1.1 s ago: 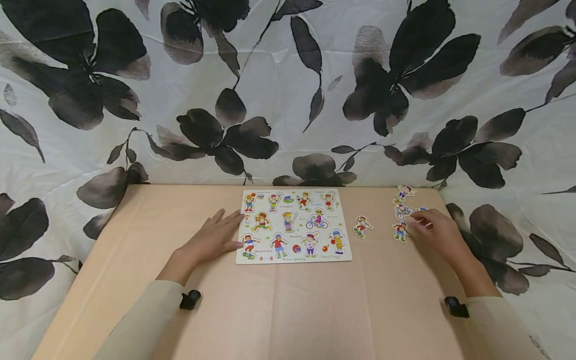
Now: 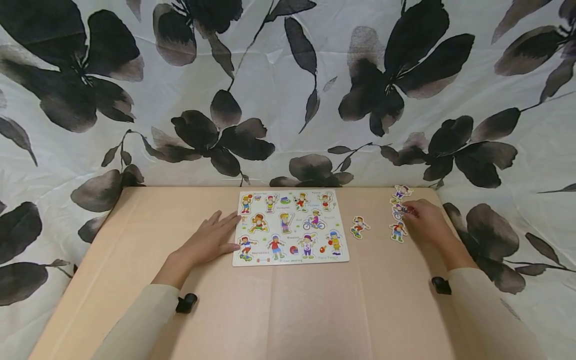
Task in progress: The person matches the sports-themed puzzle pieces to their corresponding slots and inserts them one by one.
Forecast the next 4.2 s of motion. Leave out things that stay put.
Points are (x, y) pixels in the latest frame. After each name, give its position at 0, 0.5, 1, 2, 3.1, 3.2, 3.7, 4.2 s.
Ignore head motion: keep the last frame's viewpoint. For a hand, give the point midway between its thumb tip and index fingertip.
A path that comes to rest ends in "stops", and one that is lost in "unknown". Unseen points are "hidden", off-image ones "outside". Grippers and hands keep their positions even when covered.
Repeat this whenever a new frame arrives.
cyclist puzzle piece: (399, 210) (398, 210) (392, 208) (329, 218) (313, 222) stops
right hand: (405, 210) (399, 211) (393, 208) (331, 215) (310, 224) (310, 223) (322, 220) (353, 221)

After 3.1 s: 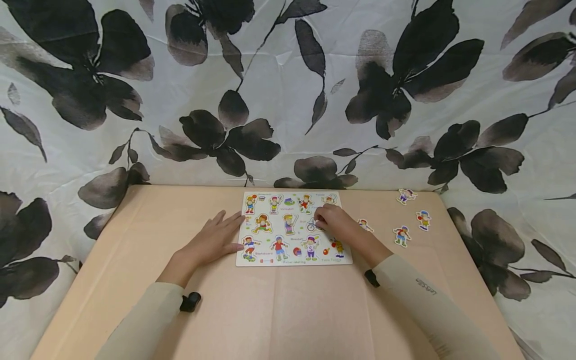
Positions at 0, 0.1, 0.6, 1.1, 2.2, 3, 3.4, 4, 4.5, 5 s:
skateboarder puzzle piece: (364, 228) (364, 228) (364, 228) (364, 228) (356, 227) (298, 240) (272, 242) (253, 248) stops
right hand: (314, 224) (314, 224) (326, 220) (357, 222) (355, 224) (293, 232) (265, 240) (247, 244) stops

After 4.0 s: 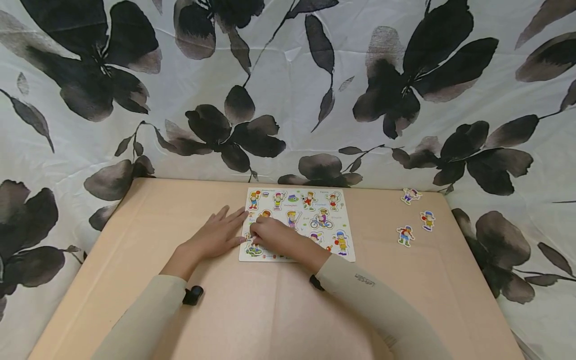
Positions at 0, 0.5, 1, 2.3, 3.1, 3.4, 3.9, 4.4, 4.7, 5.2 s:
roller skater puzzle piece with red shirt and blue pants: (406, 236) (406, 236) (406, 236) hidden (404, 236) (403, 235) (379, 231) (341, 232) (315, 236) (289, 243)
right hand: (250, 240) (247, 242) (250, 240) (375, 224) (403, 235) (402, 234) (379, 229) (338, 231) (312, 236) (283, 242)

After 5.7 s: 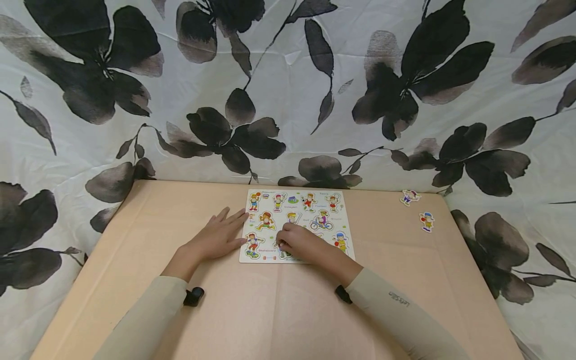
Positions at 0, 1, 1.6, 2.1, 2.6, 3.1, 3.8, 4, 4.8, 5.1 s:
puzzle piece of child in white shirt and purple shorts: (410, 198) (410, 198) (410, 198) (410, 198) (409, 195) (407, 197) (398, 205) (394, 206) (355, 223) (339, 231)
right hand: (277, 247) (323, 230) (382, 213) (408, 197) (408, 194) (409, 196) (402, 203) (397, 205) (355, 222) (337, 230)

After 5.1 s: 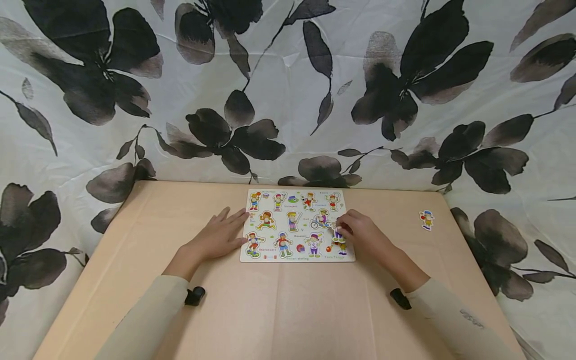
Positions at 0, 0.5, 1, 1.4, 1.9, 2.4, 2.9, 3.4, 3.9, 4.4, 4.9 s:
puzzle piece of child in white shirt and purple shorts: (338, 232) (318, 245) (315, 245) stops
puzzle piece of child with blue cap and yellow shirt: (427, 219) (427, 219) (427, 219) (427, 219) (427, 219) (427, 219) (427, 219) (426, 213) (410, 212) (376, 217) (355, 228)
right hand: (336, 231) (316, 245) (310, 246) (315, 243) (356, 221) (399, 211) (422, 212) (427, 212) (410, 212) (375, 219) (352, 229)

